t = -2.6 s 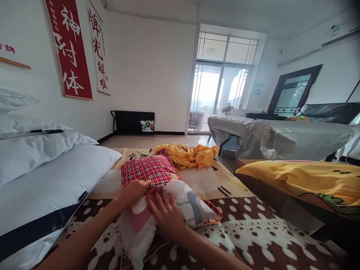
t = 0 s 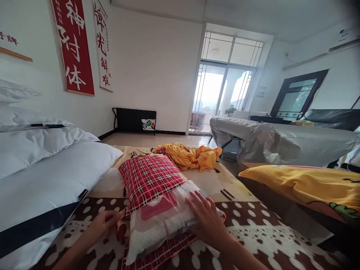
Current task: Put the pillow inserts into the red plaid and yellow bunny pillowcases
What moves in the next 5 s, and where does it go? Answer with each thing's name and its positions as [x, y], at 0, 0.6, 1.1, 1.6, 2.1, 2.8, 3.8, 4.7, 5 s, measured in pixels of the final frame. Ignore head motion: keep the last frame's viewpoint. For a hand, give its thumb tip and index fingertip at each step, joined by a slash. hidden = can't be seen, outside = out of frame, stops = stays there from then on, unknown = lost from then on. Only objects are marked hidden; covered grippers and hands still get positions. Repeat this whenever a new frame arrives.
red plaid pillowcase: [151, 180] [144, 170] [145, 183] [147, 179] [155, 179] [152, 184] [169, 189] [142, 181] [142, 180]
white and pink patterned pillow insert: [160, 215] [148, 218] [141, 236] [144, 234] [151, 224] [152, 222] [161, 151] [144, 212] [148, 210]
left hand: [124, 211]/[114, 224] [152, 179]/[160, 174] [176, 184]/[179, 189] [174, 198]/[178, 199] [137, 195]/[140, 197] [144, 207]/[144, 210] [133, 160]/[131, 165] [99, 228]/[99, 223] [125, 237]/[115, 200]
right hand: [192, 221]/[186, 198] [170, 217]/[160, 204] [149, 216]/[145, 208] [164, 210]/[162, 202] [166, 231]/[161, 213] [161, 206]/[159, 209] [165, 138]/[162, 134] [159, 221]/[149, 203] [177, 213]/[179, 179]

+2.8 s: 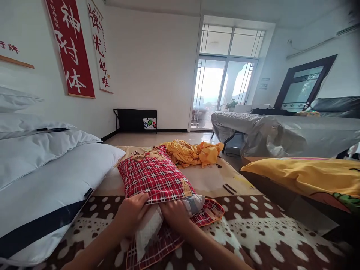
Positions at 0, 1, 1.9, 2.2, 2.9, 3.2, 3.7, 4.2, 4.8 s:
red plaid pillowcase: [153, 181] [168, 186] [144, 179] [144, 178] [144, 172] [143, 177] [141, 171] [139, 160] [139, 161]
white and pink patterned pillow insert: [155, 218] [160, 149] [145, 208] [149, 205] [148, 195] [148, 203] [149, 196] [152, 181] [151, 186]
left hand: [146, 203]/[146, 206] [133, 159]/[131, 164] [105, 224]/[105, 220] [129, 232]/[118, 198] [124, 198]/[123, 190] [116, 223]/[110, 223] [140, 201]/[137, 212] [148, 177]/[150, 180] [158, 189]/[157, 173]
right hand: [163, 203]/[161, 205] [163, 136]/[160, 132] [161, 216]/[150, 199] [179, 208]/[180, 175] [173, 187]/[173, 179] [183, 201]/[187, 198] [166, 200]/[168, 205] [160, 174]/[164, 179] [158, 177]/[163, 184]

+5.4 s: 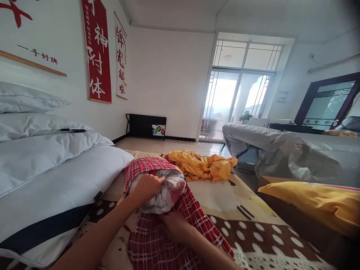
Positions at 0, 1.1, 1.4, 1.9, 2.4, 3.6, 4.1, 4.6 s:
red plaid pillowcase: [163, 225] [158, 209] [161, 211] [163, 207] [167, 204] [161, 216] [164, 214] [174, 198]
white and pink patterned pillow insert: [164, 192] [159, 205] [159, 205] [159, 205] [159, 205] [159, 205] [155, 206] [150, 208]
right hand: [161, 226]/[158, 223] [186, 215]/[185, 214] [184, 205]/[183, 204] [184, 196]/[186, 200] [188, 180]/[187, 183] [171, 210]/[170, 211] [193, 187]/[192, 191] [189, 161]/[186, 162]

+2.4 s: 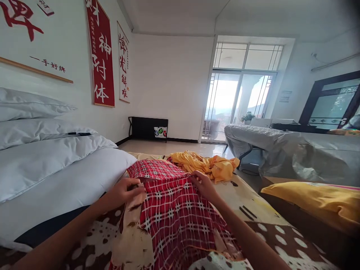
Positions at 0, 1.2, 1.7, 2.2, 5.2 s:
red plaid pillowcase: [169, 202] [163, 214] [166, 214] [176, 197] [175, 192]
white and pink patterned pillow insert: [161, 203] [161, 203] [157, 204] [153, 205] hidden
left hand: [146, 191]/[132, 196] [142, 214]/[138, 217] unknown
right hand: [189, 180]/[188, 183] [173, 208]/[172, 210] [195, 188]/[193, 192] [190, 162]/[187, 163] [212, 134]/[210, 136]

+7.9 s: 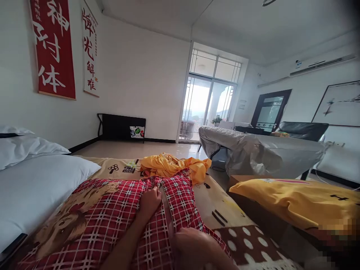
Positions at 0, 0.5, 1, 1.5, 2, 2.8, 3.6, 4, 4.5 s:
red plaid pillowcase: [127, 221] [127, 210] [124, 206] [122, 205] stops
white and pink patterned pillow insert: [169, 221] [168, 229] [168, 225] [166, 229] [166, 229] [166, 231] [166, 230] [165, 230] [160, 231]
left hand: [158, 191]/[158, 194] [162, 196]/[160, 204] [155, 217]/[162, 208] [163, 204]/[162, 217] [163, 204]/[161, 216] [161, 205]/[161, 219] [160, 205]/[162, 218] [166, 198]/[161, 216] [165, 197]/[158, 212]
right hand: [179, 258]/[182, 264] [170, 192]/[168, 186] [172, 201]/[169, 207] [173, 213]/[172, 218] [170, 210]/[165, 207] [168, 212]/[163, 208] [172, 211]/[167, 209] [172, 214]/[168, 215] [171, 217]/[165, 214]

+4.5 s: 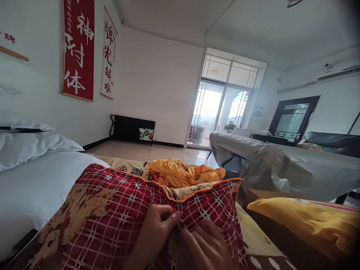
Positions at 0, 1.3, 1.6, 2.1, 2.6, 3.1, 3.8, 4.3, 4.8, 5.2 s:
red plaid pillowcase: [130, 214] [130, 217] [130, 218] [130, 217] [128, 218] [129, 222] [131, 225] [129, 226] [127, 227] [133, 226]
white and pink patterned pillow insert: [175, 254] [178, 258] [179, 258] [185, 253] [184, 253] [189, 255] [189, 255] [189, 255] hidden hidden
left hand: [180, 211]/[171, 227] [179, 217]/[179, 230] [178, 207]/[177, 221] [179, 217]/[191, 214] [180, 219]/[186, 220] [169, 201]/[178, 202] [183, 215]/[196, 214] [177, 213]/[186, 217] [163, 197]/[172, 194] [189, 230]/[188, 225]
right hand: [189, 237]/[180, 232] [193, 247]/[183, 237] [193, 245]/[184, 240] [192, 232]/[186, 234] [193, 230]/[186, 232] [190, 234]/[188, 245] [191, 218]/[188, 226] [189, 217]/[186, 227] [184, 228]/[189, 241] [190, 215]/[192, 226]

